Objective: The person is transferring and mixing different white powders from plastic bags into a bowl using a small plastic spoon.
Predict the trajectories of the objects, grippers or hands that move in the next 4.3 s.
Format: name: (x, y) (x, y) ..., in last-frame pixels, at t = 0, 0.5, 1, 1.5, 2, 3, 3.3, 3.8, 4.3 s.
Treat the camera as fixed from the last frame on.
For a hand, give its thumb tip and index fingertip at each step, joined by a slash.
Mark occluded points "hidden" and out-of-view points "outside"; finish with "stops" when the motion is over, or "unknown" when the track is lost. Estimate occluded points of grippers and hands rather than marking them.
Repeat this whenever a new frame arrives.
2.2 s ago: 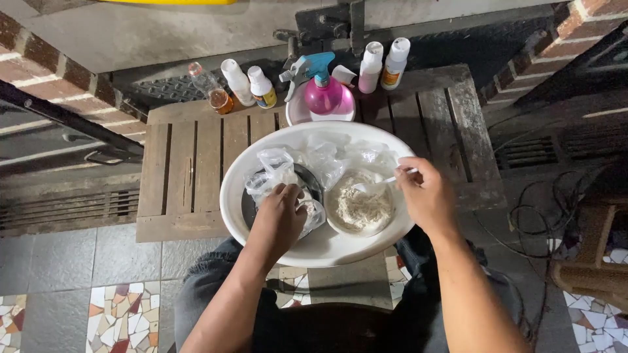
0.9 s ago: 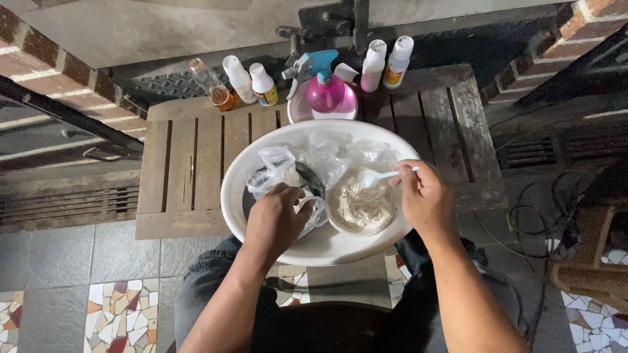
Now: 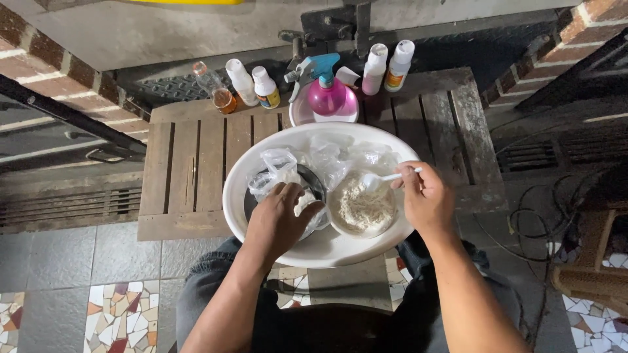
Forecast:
small white plastic spoon: (384, 178) (382, 186) (349, 216) (376, 181) (384, 178) (390, 176) stops
left hand: (317, 206)/(302, 196) (306, 199)/(307, 192) (301, 209)/(302, 203) (311, 207)/(312, 202) (303, 193)/(303, 198) (304, 195)/(301, 203) (303, 195)/(301, 203) (303, 194)/(303, 203) (306, 199)/(299, 199)
right hand: (404, 168)/(398, 170) (409, 171)/(399, 172) (344, 214)/(336, 210) (397, 170)/(392, 172) (407, 170)/(399, 171) (411, 168)/(402, 167) (410, 168)/(399, 170) (419, 163)/(408, 167) (426, 166)/(414, 165)

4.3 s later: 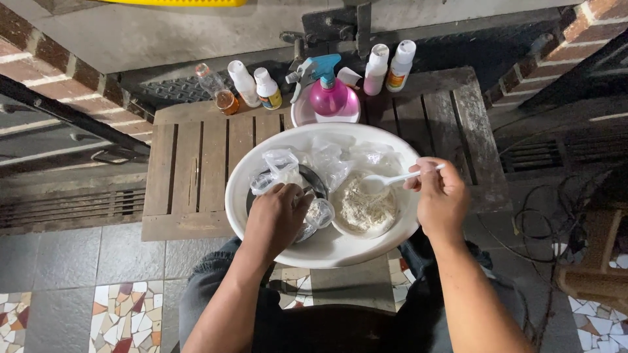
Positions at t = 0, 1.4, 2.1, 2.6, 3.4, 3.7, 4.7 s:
small white plastic spoon: (391, 180) (373, 184) (379, 179) (381, 180) (388, 177) stops
left hand: (307, 199)/(300, 200) (311, 209)/(312, 203) (320, 215)/(312, 199) (316, 217)/(305, 200) (317, 203)/(312, 195) (308, 196)/(308, 193) (309, 198)/(308, 193)
right hand: (427, 167)/(415, 165) (393, 177)/(386, 177) (396, 174)/(391, 173) (402, 171)/(394, 174) (410, 169)/(402, 169) (403, 169)/(396, 171) (425, 169)/(414, 165)

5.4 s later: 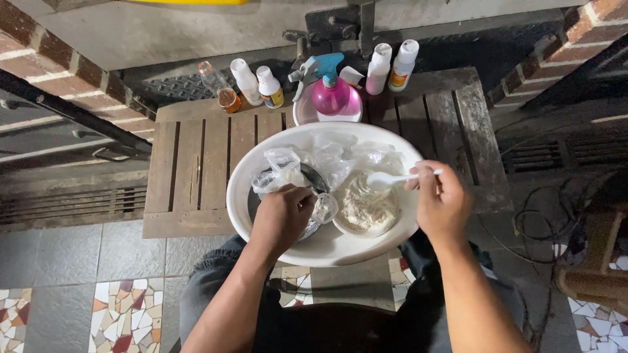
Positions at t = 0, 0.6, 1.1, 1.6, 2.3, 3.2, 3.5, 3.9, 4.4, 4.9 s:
small white plastic spoon: (394, 179) (381, 184) (396, 173) (393, 177) (378, 186) (379, 182) (375, 184) (389, 178) (391, 176) (395, 178)
right hand: (423, 167)/(413, 170) (402, 174)/(393, 174) (419, 165)/(410, 165) (416, 166)/(409, 168) (412, 171)/(403, 166) (401, 174)/(394, 176) (395, 174)/(387, 175) (413, 169)/(403, 171) (414, 167)/(404, 167) (427, 164)/(417, 164)

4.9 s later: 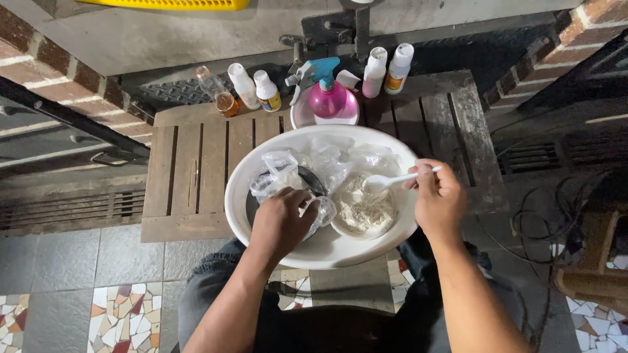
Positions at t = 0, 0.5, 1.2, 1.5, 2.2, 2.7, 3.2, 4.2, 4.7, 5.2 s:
small white plastic spoon: (392, 180) (343, 214) (364, 181) (369, 198) (372, 177) (374, 179) (381, 180) (381, 187) stops
left hand: (313, 205)/(310, 200) (295, 191)/(300, 187) (314, 207)/(310, 195) (312, 206)/(309, 196) (315, 207)/(310, 197) (314, 200)/(311, 196) (316, 197)/(310, 190) (305, 216)/(298, 210) (317, 203)/(304, 195) (286, 191)/(297, 183)
right hand: (424, 166)/(414, 166) (351, 208)/(342, 207) (375, 185)/(366, 184) (384, 190)/(373, 193) (396, 176)/(387, 177) (392, 179)/(383, 179) (402, 176)/(391, 177) (398, 176)/(392, 180) (395, 177)/(390, 178) (390, 176)/(385, 179)

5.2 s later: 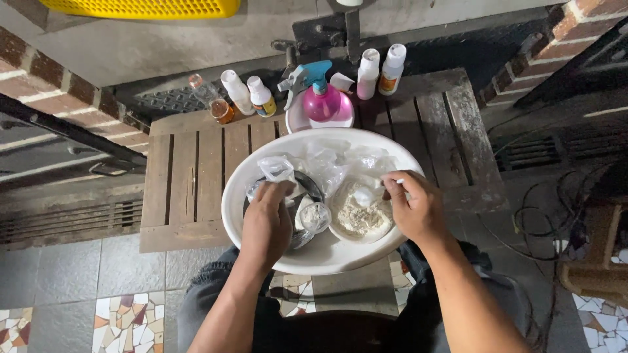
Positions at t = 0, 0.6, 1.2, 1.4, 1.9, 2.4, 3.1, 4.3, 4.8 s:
small white plastic spoon: (373, 191) (384, 183) (378, 186) (378, 186) (377, 185) (371, 190) (383, 181) (372, 195) (372, 194)
left hand: (281, 196)/(293, 187) (293, 199)/(299, 198) (290, 199)/(299, 193) (291, 198)/(299, 194) (292, 200)/(300, 195) (292, 199)/(300, 196) (293, 199)/(299, 196) (306, 209)/(310, 209) (304, 203)/(305, 201)
right hand: (386, 177)/(381, 181) (402, 169)/(394, 175) (392, 175)/(388, 177) (397, 175)/(391, 177) (395, 174)/(388, 177) (384, 179)/(378, 182) (401, 169)/(394, 175) (400, 180)/(392, 177) (389, 189)/(380, 190)

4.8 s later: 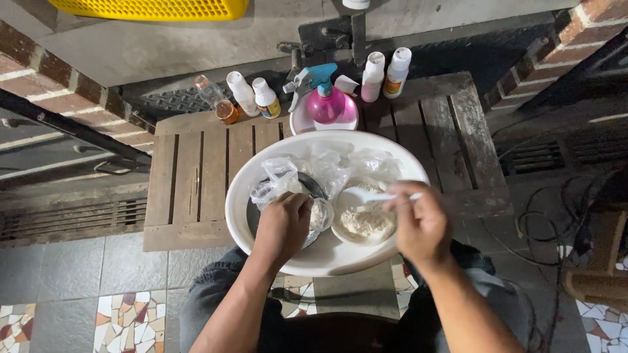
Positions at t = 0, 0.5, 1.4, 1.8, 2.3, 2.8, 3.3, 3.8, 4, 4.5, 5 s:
small white plastic spoon: (376, 197) (376, 191) (386, 184) (392, 182) (392, 183) (395, 185) (350, 220) (378, 189) (377, 193) (384, 188) (348, 206)
right hand: (394, 192)/(384, 192) (392, 180)/(385, 183) (403, 176)/(397, 178) (412, 172)/(404, 176) (412, 170)/(404, 176) (424, 169)/(412, 172) (346, 215)/(340, 213) (396, 181)/(388, 187) (392, 182)/(384, 186) (406, 178)/(398, 179) (371, 203)/(362, 196)

